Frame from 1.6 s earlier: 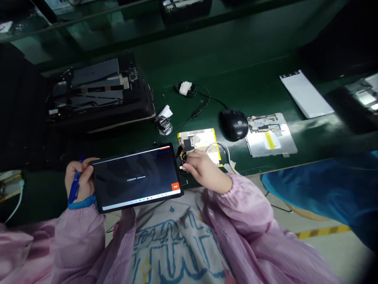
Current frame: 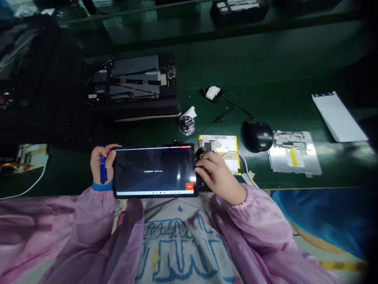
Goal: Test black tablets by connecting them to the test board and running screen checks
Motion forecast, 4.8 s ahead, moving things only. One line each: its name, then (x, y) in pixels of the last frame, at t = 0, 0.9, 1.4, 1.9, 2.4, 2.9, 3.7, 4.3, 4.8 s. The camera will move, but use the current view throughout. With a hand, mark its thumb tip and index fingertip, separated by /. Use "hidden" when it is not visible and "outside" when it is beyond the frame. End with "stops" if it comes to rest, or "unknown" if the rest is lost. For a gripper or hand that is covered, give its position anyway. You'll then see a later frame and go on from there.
blue pen: (103, 166) (105, 167) (101, 166) (96, 166) (98, 168) (96, 168) (93, 170) (96, 167) (98, 165)
white USB cable: (241, 156) (239, 156) (239, 154) (234, 151) (229, 149) (225, 146) (231, 142) (235, 139) (235, 139)
left hand: (117, 151)/(106, 155) (117, 151)/(107, 156) (115, 150)/(103, 155) (111, 149)/(98, 155) (110, 152)/(100, 158) (109, 151)/(98, 157) (109, 150)/(97, 157) (113, 149)/(100, 154) (115, 148)/(101, 153)
right hand: (196, 168)/(195, 169) (196, 172)/(195, 175) (196, 170)/(194, 170) (197, 171)/(194, 165) (199, 177)/(195, 172) (218, 145)/(215, 140) (196, 132)/(196, 132) (199, 164)/(196, 162) (195, 165)/(195, 166)

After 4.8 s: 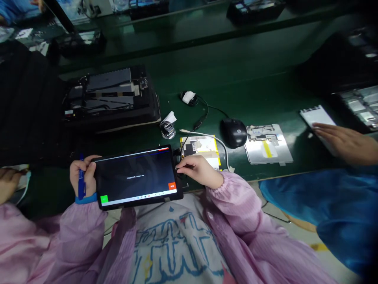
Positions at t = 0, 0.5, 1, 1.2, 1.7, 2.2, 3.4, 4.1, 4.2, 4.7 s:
black tablet: (136, 177) (138, 179) (137, 182) (137, 181) (135, 179) (134, 183) (133, 184) (129, 176) (129, 175) (133, 176)
blue pen: (81, 181) (78, 185) (85, 183) (86, 183) (84, 183) (83, 186) (89, 186) (75, 186) (76, 186) (79, 183)
left hand: (98, 162)/(85, 168) (95, 165)/(84, 171) (100, 170)/(87, 172) (101, 169)/(89, 172) (99, 168)/(87, 172) (92, 170)/(88, 175) (95, 170)/(91, 175) (87, 172)/(82, 176) (87, 170)/(80, 175) (89, 168)/(83, 172)
right hand: (176, 170)/(177, 170) (176, 174)/(175, 171) (176, 175)/(175, 174) (175, 175)/(174, 172) (189, 159)/(188, 157) (116, 242)/(98, 220) (149, 213)/(147, 199) (173, 160)/(172, 145) (174, 157)/(171, 144) (174, 150)/(172, 153)

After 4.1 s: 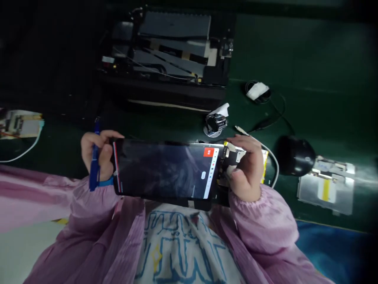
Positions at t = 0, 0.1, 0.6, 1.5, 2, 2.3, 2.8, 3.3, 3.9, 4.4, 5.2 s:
left hand: (113, 146)/(103, 147) (114, 144)/(101, 146) (117, 142)/(105, 142) (117, 142)/(107, 142) (119, 143)/(109, 143) (119, 144)/(110, 144) (118, 144)/(110, 143) (116, 144)/(106, 144) (118, 142)/(107, 142) (118, 141)/(107, 141) (115, 143)/(106, 145)
right hand: (233, 171)/(230, 148) (235, 166)/(228, 145) (230, 155)/(223, 156) (220, 171)/(219, 168) (220, 173)/(217, 168) (222, 176)/(219, 167) (213, 178)/(213, 162) (200, 193)/(213, 158) (246, 170)/(247, 158) (241, 168)/(236, 158) (228, 170)/(221, 162)

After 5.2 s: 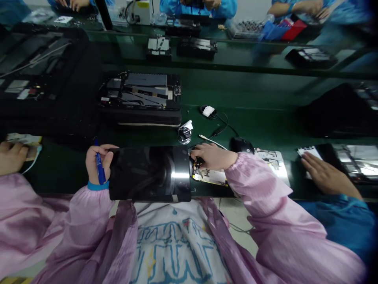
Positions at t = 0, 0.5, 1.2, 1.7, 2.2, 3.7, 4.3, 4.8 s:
blue pen: (99, 166) (99, 168) (100, 168) (98, 169) (67, 207) (155, 195) (154, 193) (152, 193)
left hand: (113, 152)/(106, 155) (113, 152)/(105, 155) (114, 153)/(106, 156) (115, 154)/(102, 158) (94, 191)/(68, 200) (174, 193)/(174, 194) (174, 191)/(172, 191) (174, 191)/(171, 192)
right hand: (201, 168)/(195, 162) (200, 166)/(200, 165) (199, 165)/(198, 166) (209, 163)/(205, 159) (201, 180)/(190, 175) (187, 140)/(185, 142) (186, 161)/(182, 159) (176, 191)/(172, 189)

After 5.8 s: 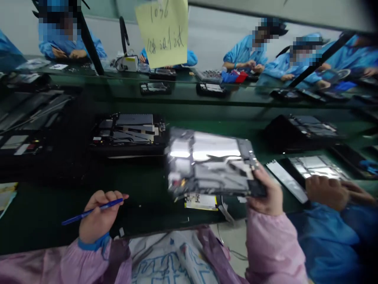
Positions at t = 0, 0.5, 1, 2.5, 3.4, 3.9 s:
black tablet: (167, 137) (172, 114) (119, 116) stops
black tablet: (130, 130) (130, 130) (129, 134) (139, 222) stops
blue pen: (93, 211) (102, 204) (104, 208) (76, 241) (85, 228) (79, 229)
left hand: (98, 211)/(106, 207) (112, 197)/(119, 200) (115, 201)/(120, 204) (99, 216)/(95, 216) (104, 211)/(95, 212) (103, 211)/(92, 212)

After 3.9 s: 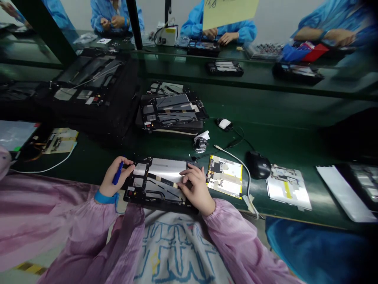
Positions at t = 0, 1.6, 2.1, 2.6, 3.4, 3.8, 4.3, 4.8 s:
black tablet: (162, 181) (169, 176) (172, 189) (160, 180) (174, 187) stops
blue pen: (118, 173) (110, 223) (119, 191) (123, 176) (208, 165) (210, 166) stops
left hand: (136, 165)/(127, 165) (132, 205)/(140, 188) unknown
right hand: (179, 182)/(184, 185) (210, 174)/(190, 166) (223, 172)/(212, 171) (218, 172)/(210, 169) (224, 171)/(221, 168) (218, 176)/(216, 168) stops

